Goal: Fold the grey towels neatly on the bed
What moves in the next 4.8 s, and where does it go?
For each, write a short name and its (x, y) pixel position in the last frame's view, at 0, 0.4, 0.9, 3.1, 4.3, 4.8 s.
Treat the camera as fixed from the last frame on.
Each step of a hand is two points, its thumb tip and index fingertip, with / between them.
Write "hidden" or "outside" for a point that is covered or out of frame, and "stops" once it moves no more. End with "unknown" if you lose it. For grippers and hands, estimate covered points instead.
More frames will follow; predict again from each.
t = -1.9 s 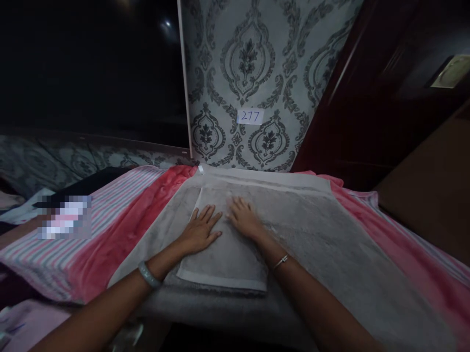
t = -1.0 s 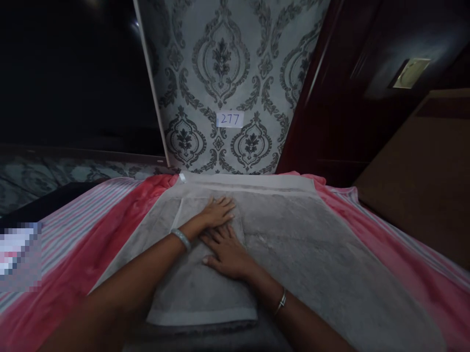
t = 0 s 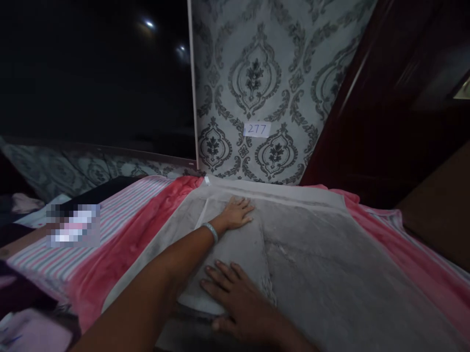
small folded grey towel: (228, 250) (228, 250) (228, 250) (227, 291) (281, 282) (244, 265)
left hand: (251, 220)/(253, 209) (218, 214)/(222, 206) (220, 215)/(224, 206) (186, 254)/(183, 225) (191, 192)/(195, 192) (214, 217)/(209, 223)
right hand: (208, 334)/(199, 284) (197, 269)/(194, 244) (179, 351)/(172, 295) (285, 348)/(241, 307) (380, 247)/(356, 228) (293, 246)/(290, 240)

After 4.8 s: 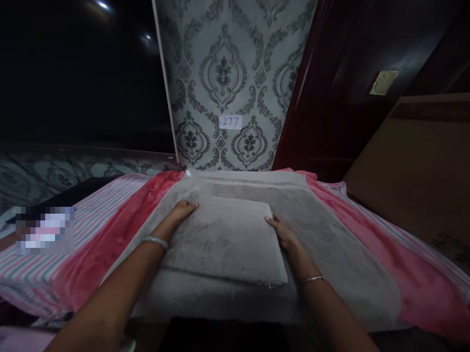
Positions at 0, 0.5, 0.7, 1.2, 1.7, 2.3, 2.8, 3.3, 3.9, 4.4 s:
left hand: (197, 205)/(194, 211) (191, 204)/(190, 202) (204, 211)/(203, 199) (208, 220)/(207, 207) (207, 221)/(208, 209) (197, 248)/(200, 231) (196, 248)/(200, 231) (193, 247)/(197, 230) (215, 212)/(215, 201) (215, 206)/(212, 198)
right hand: (265, 218)/(264, 215) (268, 216)/(273, 205) (230, 211)/(233, 197) (234, 224)/(239, 211) (265, 239)/(266, 227) (223, 262)/(227, 240) (265, 264)/(265, 248) (219, 204)/(224, 197) (244, 204)/(249, 203) (243, 202)/(247, 196)

